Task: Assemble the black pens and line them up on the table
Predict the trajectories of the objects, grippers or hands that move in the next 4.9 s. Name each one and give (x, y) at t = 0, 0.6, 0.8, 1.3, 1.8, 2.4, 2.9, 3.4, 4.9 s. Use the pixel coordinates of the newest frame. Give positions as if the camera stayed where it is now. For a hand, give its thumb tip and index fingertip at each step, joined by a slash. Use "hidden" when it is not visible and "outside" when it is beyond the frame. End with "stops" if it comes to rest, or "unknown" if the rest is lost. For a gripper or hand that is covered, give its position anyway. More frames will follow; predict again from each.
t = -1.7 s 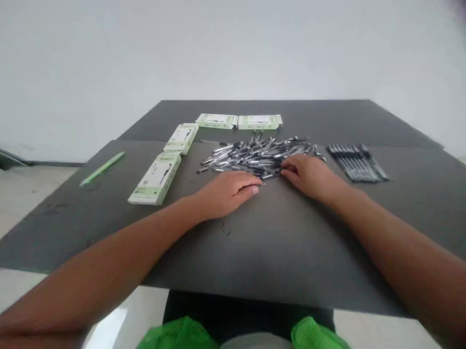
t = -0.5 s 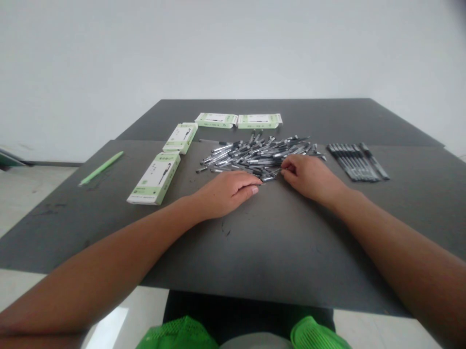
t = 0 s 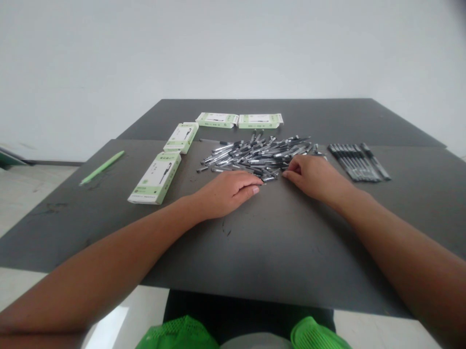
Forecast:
left hand: (259, 189)/(265, 186) (258, 190)/(265, 187) (258, 189)/(265, 186) (258, 189)/(265, 186) (256, 181)/(256, 186) (253, 179)/(260, 180) (254, 180)/(262, 182) (255, 178)/(262, 180) (259, 186)/(256, 191)
right hand: (286, 173)/(291, 175) (290, 175)/(291, 177) (290, 175)/(291, 179) (283, 171)/(283, 174) (269, 179)/(265, 178) (265, 188)/(262, 182) (263, 189)/(259, 188) (264, 180)/(261, 182) (260, 182)/(261, 185)

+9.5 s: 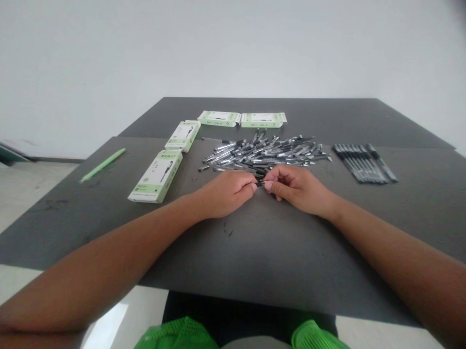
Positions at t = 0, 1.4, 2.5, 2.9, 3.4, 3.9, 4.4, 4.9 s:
right hand: (264, 185)/(267, 187) (264, 184)/(268, 191) (263, 182)/(274, 194) (262, 184)/(271, 194) (264, 188)/(266, 188) (265, 188)/(266, 188) (263, 183)/(269, 192) (264, 187)/(267, 192)

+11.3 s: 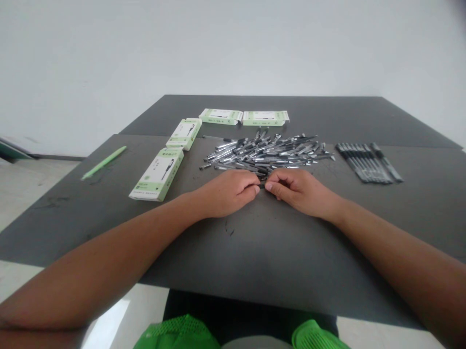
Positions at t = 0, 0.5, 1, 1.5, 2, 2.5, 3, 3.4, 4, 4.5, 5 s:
right hand: (266, 186)/(271, 194) (266, 189)/(269, 192) (265, 184)/(275, 195) (265, 185)/(275, 195) (266, 192)/(267, 188) (265, 185)/(272, 195) (265, 186)/(272, 195) (265, 189)/(266, 191) (266, 186)/(271, 194) (265, 185)/(271, 195) (265, 192)/(266, 184)

